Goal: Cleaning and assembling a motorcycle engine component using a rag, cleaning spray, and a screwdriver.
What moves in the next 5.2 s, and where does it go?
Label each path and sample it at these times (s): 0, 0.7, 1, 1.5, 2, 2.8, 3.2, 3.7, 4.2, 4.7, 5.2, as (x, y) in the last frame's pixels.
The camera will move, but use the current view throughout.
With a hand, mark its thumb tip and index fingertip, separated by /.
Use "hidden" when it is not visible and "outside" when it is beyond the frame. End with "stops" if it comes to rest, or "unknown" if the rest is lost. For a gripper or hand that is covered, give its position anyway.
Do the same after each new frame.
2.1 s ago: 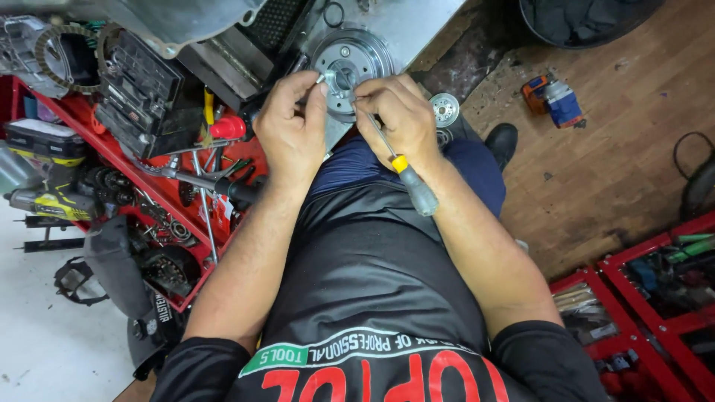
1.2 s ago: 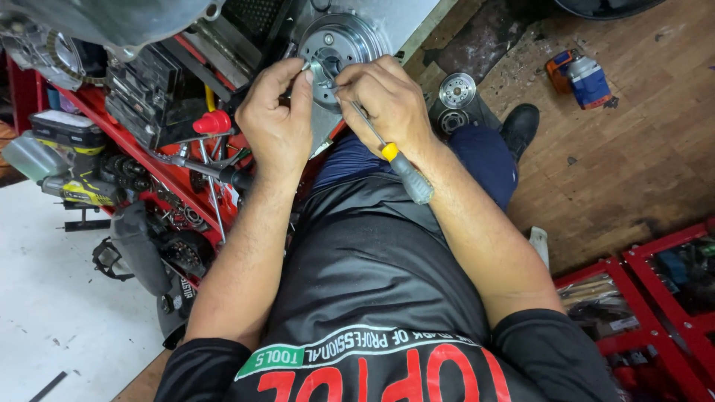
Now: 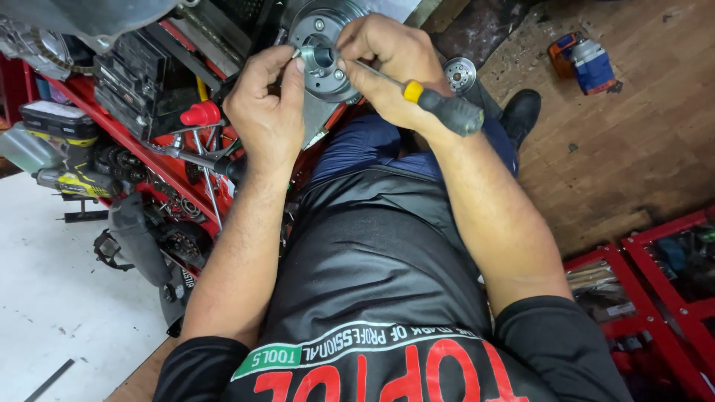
screwdriver with grey and yellow handle: (413, 92) (410, 108) (398, 116) (383, 138) (374, 143) (369, 137) (370, 138) (384, 135) outside hidden hidden
left hand: (295, 62)/(290, 49) (296, 62)/(287, 50) (296, 63)/(288, 52) (300, 52)/(297, 43) (315, 45)/(298, 39) (304, 44)/(286, 46) (285, 46)/(283, 47) (299, 37)/(285, 23) (283, 31)/(287, 26) (283, 48)/(284, 28) (334, 176)/(308, 158)
right hand: (343, 62)/(350, 63) (343, 70)/(353, 73) (341, 69)/(348, 72) (331, 75)/(343, 85) (344, 67)/(347, 86) (345, 60)/(343, 85) (342, 65)/(340, 82) (331, 73)/(343, 87) (496, 13)/outside outside outside

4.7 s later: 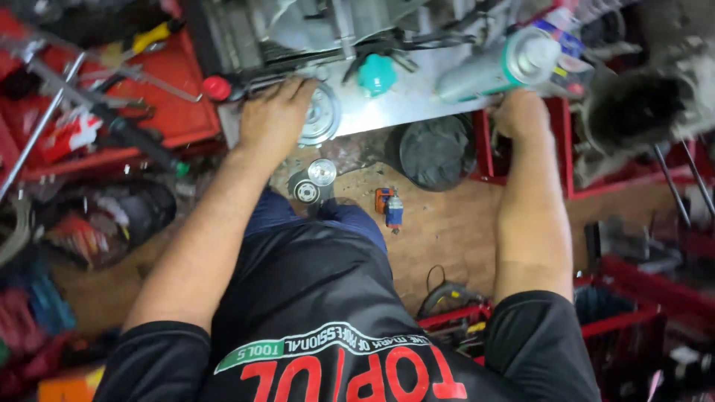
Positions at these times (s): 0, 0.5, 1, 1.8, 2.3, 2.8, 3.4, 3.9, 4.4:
left hand: (304, 96)/(313, 89) (259, 188)/(248, 163) (255, 202)/(247, 171) (370, 294)/(362, 281) (375, 277)/(364, 279) (257, 252)/(247, 237) (256, 238)/(250, 214) (308, 212)/(297, 192) (314, 209)/(300, 182)
right hand: (488, 113)/(506, 107) (502, 86)/(515, 90) (494, 139)/(513, 137) (405, 269)/(368, 232) (418, 278)/(366, 253) (399, 283)/(385, 292) (320, 279)/(324, 280) (321, 271)/(324, 268) (310, 275)/(314, 272)

